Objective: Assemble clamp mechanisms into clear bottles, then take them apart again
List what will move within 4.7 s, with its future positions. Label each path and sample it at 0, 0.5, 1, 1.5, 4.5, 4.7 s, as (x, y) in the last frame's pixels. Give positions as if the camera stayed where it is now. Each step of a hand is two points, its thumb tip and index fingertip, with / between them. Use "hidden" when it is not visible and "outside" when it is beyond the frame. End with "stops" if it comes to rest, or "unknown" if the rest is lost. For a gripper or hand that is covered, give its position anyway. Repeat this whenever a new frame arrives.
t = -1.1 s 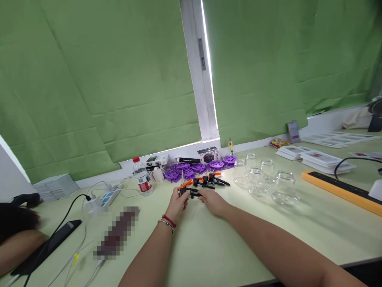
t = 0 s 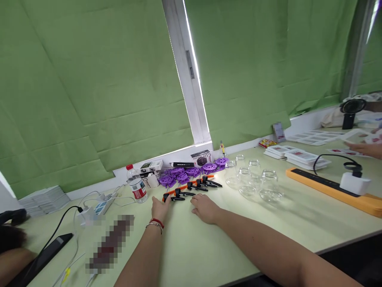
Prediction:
right hand: (192, 210)/(191, 205) (211, 211)/(215, 193) unknown

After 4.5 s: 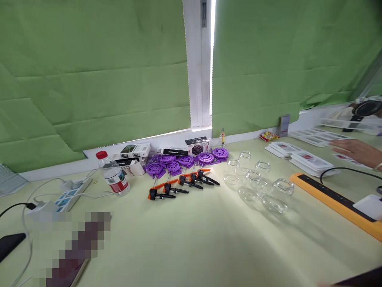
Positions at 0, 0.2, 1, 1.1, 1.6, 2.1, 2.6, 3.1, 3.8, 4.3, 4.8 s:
black and orange pump mechanism: (156, 194) (156, 194) (153, 200) (151, 201) (152, 199) (164, 206) (173, 211) stops
clear plastic bottle: (250, 186) (250, 186) (242, 185) (241, 185) (206, 188) (204, 199) (196, 209) stops

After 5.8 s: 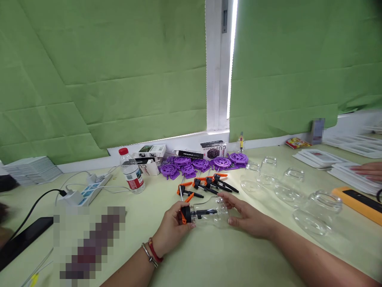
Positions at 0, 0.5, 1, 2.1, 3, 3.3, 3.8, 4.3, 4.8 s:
right hand: (228, 220)/(220, 195) (228, 208)/(219, 194) (229, 217)/(219, 198) (229, 214)/(219, 196) (229, 221)/(220, 195) (228, 211)/(217, 198) (231, 227)/(221, 196) (230, 216)/(219, 195) (229, 206)/(219, 195)

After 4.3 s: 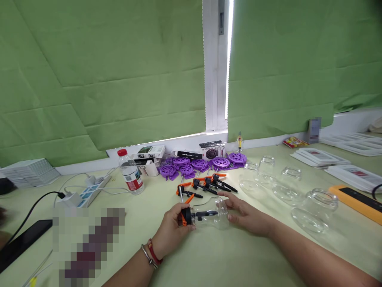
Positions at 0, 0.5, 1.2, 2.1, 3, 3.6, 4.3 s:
right hand: (228, 215)/(218, 195) (227, 206)/(218, 195) (227, 201)/(218, 199) (227, 213)/(217, 199) (230, 230)/(219, 196) (227, 214)/(214, 206) (227, 207)/(217, 197)

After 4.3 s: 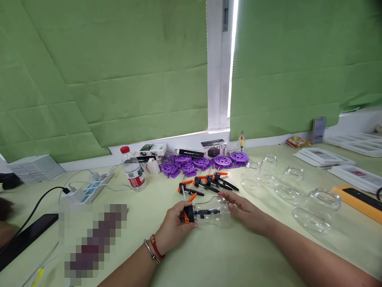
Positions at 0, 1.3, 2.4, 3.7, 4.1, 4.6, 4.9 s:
right hand: (228, 205)/(219, 195) (229, 219)/(220, 191) (228, 216)/(219, 196) (229, 217)/(217, 200) (229, 232)/(218, 197) stops

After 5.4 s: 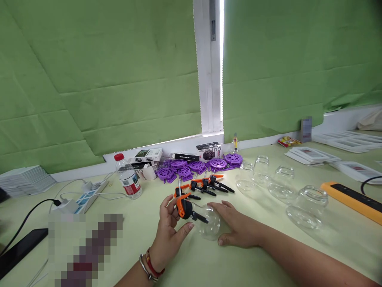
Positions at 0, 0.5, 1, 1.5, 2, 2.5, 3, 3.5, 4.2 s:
black and orange pump mechanism: (187, 210) (191, 209) (171, 199) (155, 180) stops
clear plastic bottle: (205, 221) (203, 236) (176, 212) (159, 192) stops
clear plastic bottle: (245, 178) (245, 178) (245, 178) (245, 178) (245, 178) (245, 178) (245, 176) (242, 176) (221, 194)
left hand: (189, 221)/(174, 196) (196, 230)/(183, 201) (177, 211)/(167, 190) (159, 198)/(147, 183) (160, 198)/(148, 185) (179, 206)/(178, 186) (178, 202)/(183, 186) (183, 208)/(184, 194) (182, 207)/(183, 193)
right hand: (222, 247)/(209, 204) (218, 251)/(203, 212) (220, 255)/(202, 216) (221, 253)/(203, 218) (218, 232)/(205, 209) (236, 183)/(251, 169) (237, 182)/(252, 171) (235, 184)/(246, 170) (234, 202)/(220, 186)

